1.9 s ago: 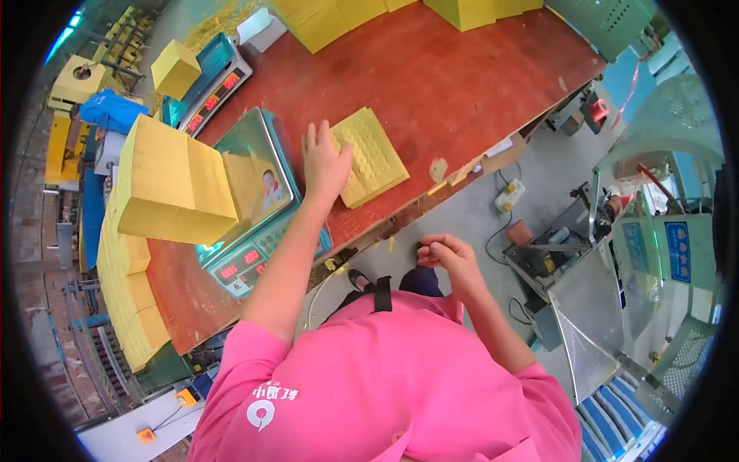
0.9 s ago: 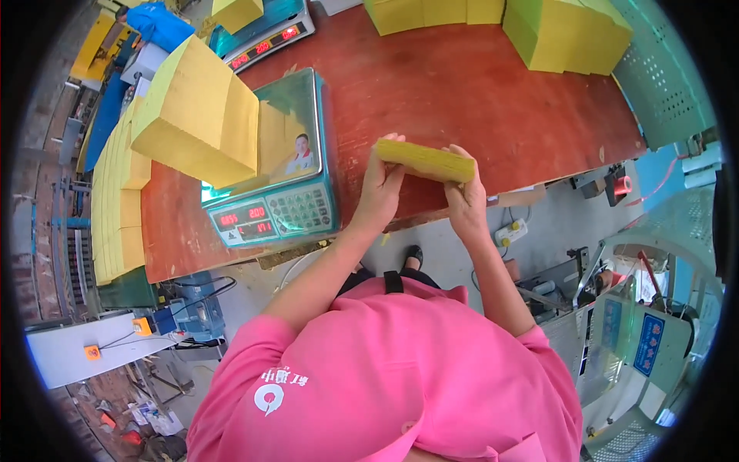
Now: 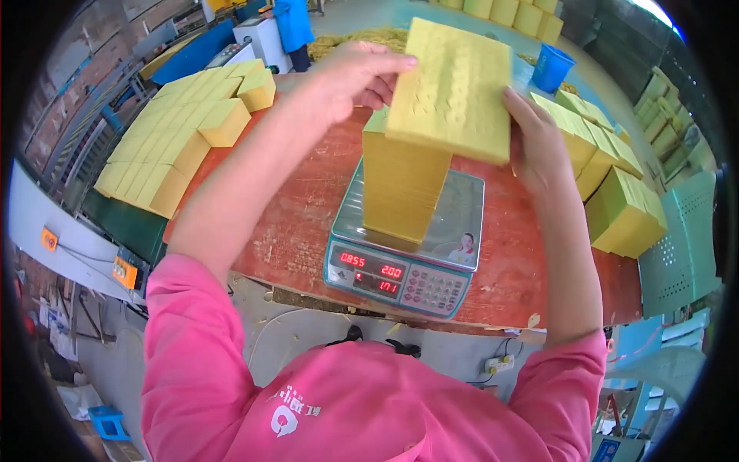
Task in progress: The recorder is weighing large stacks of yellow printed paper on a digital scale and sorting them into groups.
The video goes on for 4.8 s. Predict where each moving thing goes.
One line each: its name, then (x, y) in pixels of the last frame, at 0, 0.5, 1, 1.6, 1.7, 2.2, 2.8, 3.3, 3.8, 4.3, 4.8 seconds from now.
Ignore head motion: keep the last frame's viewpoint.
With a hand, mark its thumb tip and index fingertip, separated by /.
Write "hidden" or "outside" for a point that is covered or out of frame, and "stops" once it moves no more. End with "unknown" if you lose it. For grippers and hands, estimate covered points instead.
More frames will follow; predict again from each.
thin bundle of yellow paper: (451, 90) (426, 109) (545, 159) (510, 273) stops
thin bundle of yellow paper: hidden hidden hidden hidden hidden hidden hidden (357, 73) (282, 180) (268, 261) (389, 97)
left hand: (419, 66)/(410, 80) (396, 91)/(393, 102) (352, 66)/(367, 67) (235, 165)/(234, 172) (222, 145)/(220, 150) (228, 123)/(222, 112) (347, 95)/(349, 86) (352, 84)/(351, 82) (261, 196)/(265, 189) (243, 270)/(248, 259) (338, 81)/(348, 91)
right hand: (513, 95)/(493, 98) (463, 100)/(454, 107) (571, 183)/(565, 170) (428, 268)/(423, 244) (322, 278)/(314, 260) (288, 275)/(284, 259) (282, 284)/(283, 266) (279, 276)/(282, 260) (276, 261)/(286, 248) (281, 279)/(288, 268) (430, 105)/(437, 90)

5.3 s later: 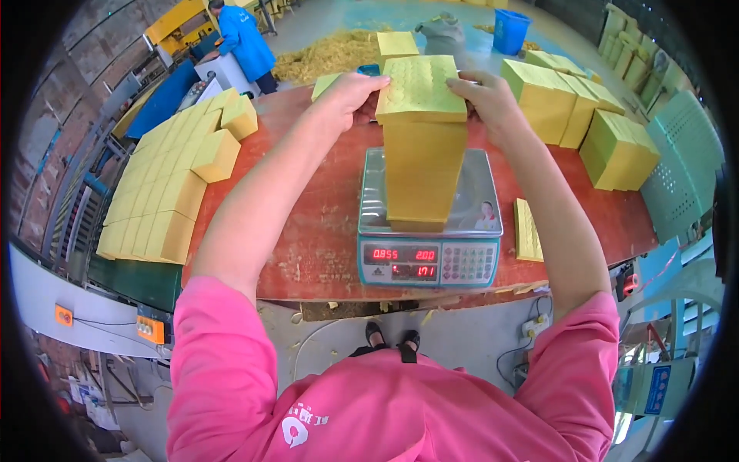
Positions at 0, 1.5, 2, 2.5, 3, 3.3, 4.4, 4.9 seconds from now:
few sheets of yellow paper: hidden hidden hidden hidden hidden (426, 80) (306, 274) (313, 263)
left hand: (389, 79)/(388, 91) (350, 104)/(351, 119) (284, 129)/(284, 137) (406, 96)/(405, 78) (407, 113)/(409, 101) (404, 104)/(406, 101) (288, 267)/(291, 262) (279, 182)/(278, 177)
right hand: (450, 81)/(449, 80) (492, 102)/(486, 99) (519, 254)/(511, 247) (520, 275)/(513, 268) (512, 283)/(506, 277) (513, 271)/(505, 264) (357, 295)/(356, 284) (424, 275)/(418, 269)

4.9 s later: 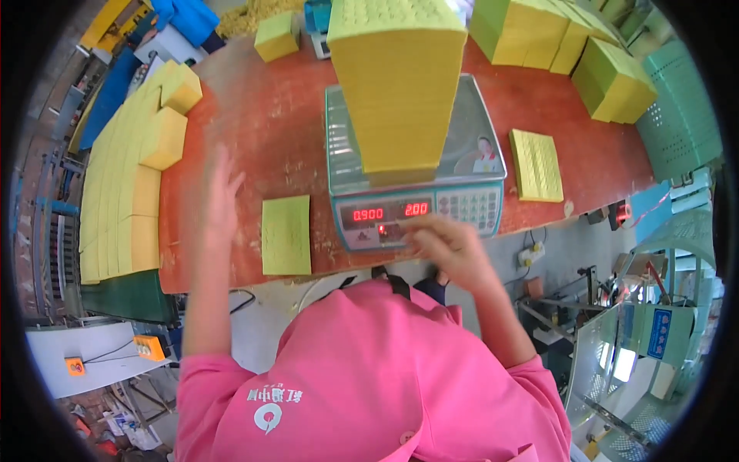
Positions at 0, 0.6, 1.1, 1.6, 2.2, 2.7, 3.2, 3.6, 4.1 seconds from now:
tall stack of yellow paper: (398, 81) (364, 84) (393, 90) (512, 71) (544, 72) (584, 72) (596, 83) stops
few sheets of yellow paper: (286, 236) (286, 236) (286, 236) (286, 236) (286, 236) (286, 236) (286, 236) (290, 198) (296, 174)
left hand: (224, 151)/(225, 142) outside/(377, 17) (380, 20)/(387, 44) (520, 16)/(517, 35) (572, 41)/(564, 52) (597, 57)/(569, 41) (268, 248)/(252, 230) (294, 241)/(279, 216) (157, 134)/(148, 128)
right hand: (420, 234)/(411, 226) (430, 48)/(411, 55) (459, 196)/(434, 196) (572, 119)/(554, 121) (587, 112)/(582, 109) (591, 139)/(587, 127) (394, 231)/(371, 215) (305, 262)/(285, 237) (303, 226)/(288, 214)

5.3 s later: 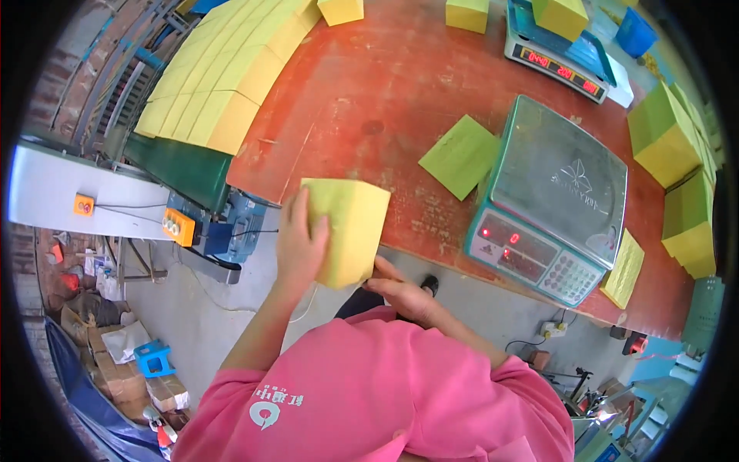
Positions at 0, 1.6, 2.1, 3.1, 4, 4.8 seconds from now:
block of yellow paper: (344, 231) (606, 240) stops
block of yellow paper: (341, 10) (349, 3) (382, 62) (340, 223) (576, 103) (614, 128)
left hand: (321, 214)/(311, 187) outside (375, 80)/(389, 40) (295, 238)/(323, 221) (512, 58)/(530, 52) (619, 81)/(596, 86)
right hand: (372, 279)/(359, 257) (375, 206)/(373, 184) (383, 185)/(379, 167) (360, 221)/(369, 198) (642, 154)/(612, 131) (633, 156)/(617, 150)

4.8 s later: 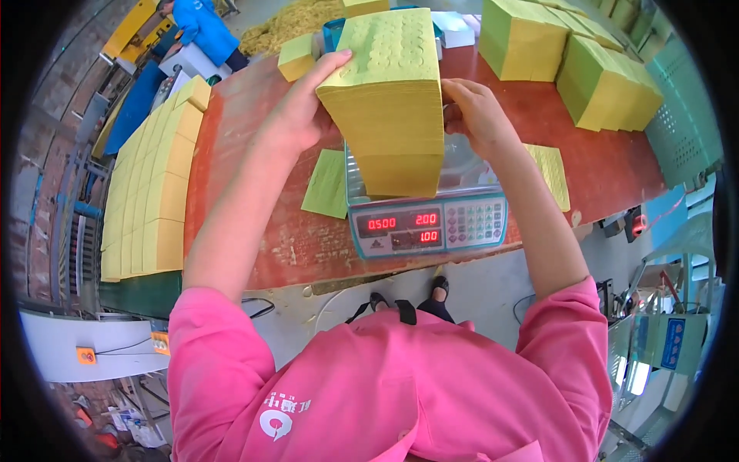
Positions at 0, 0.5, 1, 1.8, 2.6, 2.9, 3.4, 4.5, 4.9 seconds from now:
few sheets of yellow paper: (327, 184) (327, 184) (327, 184) (327, 184) (327, 184) (329, 184) (331, 180) (321, 271) (296, 202)
left hand: (348, 51)/(361, 64) (346, 55)/(360, 66) (339, 99)/(357, 94) (251, 236)/(257, 230) (280, 219)/(285, 216) (315, 214)/(314, 206) (323, 216)/(323, 214) (313, 305)/(308, 300) (278, 241)/(288, 241)
right hand: (442, 84)/(429, 92) (444, 87)/(431, 99) (464, 98)/(452, 92) (523, 221)/(507, 213) (462, 286)/(453, 277) (457, 286)/(447, 277) (418, 289)/(408, 284) (345, 294)/(339, 286) (347, 233)/(340, 220)

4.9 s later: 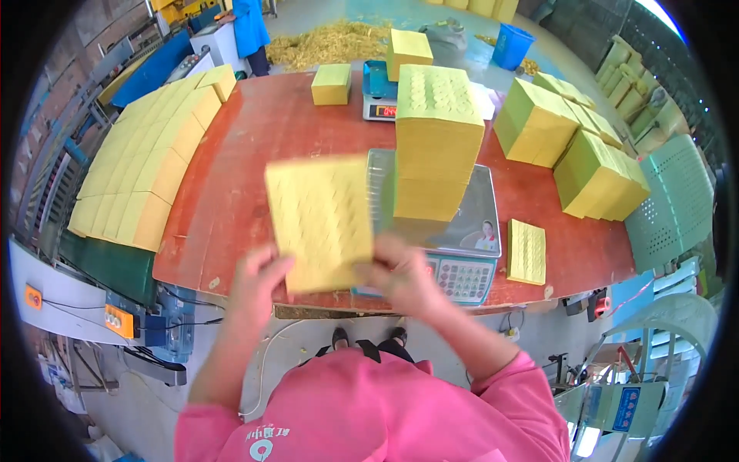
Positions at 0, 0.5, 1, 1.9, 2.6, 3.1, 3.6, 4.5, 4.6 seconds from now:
few sheets of yellow paper: (321, 223) (434, 83) (438, 90) (439, 96) stops
left hand: (291, 255)/(298, 258) (398, 83)/(393, 96) (404, 92)/(394, 108) (287, 209)/(285, 222) (265, 252)/(268, 261) (290, 242)/(292, 250) (291, 149)/(292, 155) (333, 88)/(332, 85) (332, 86)/(331, 85)
right hand: (362, 266)/(356, 252) (472, 91)/(472, 76) (478, 106)/(476, 94) (515, 233)/(511, 224) (483, 295)/(479, 287) (488, 283)/(482, 276) (304, 300)/(296, 291) (304, 297)/(302, 278) (304, 295)/(302, 277)

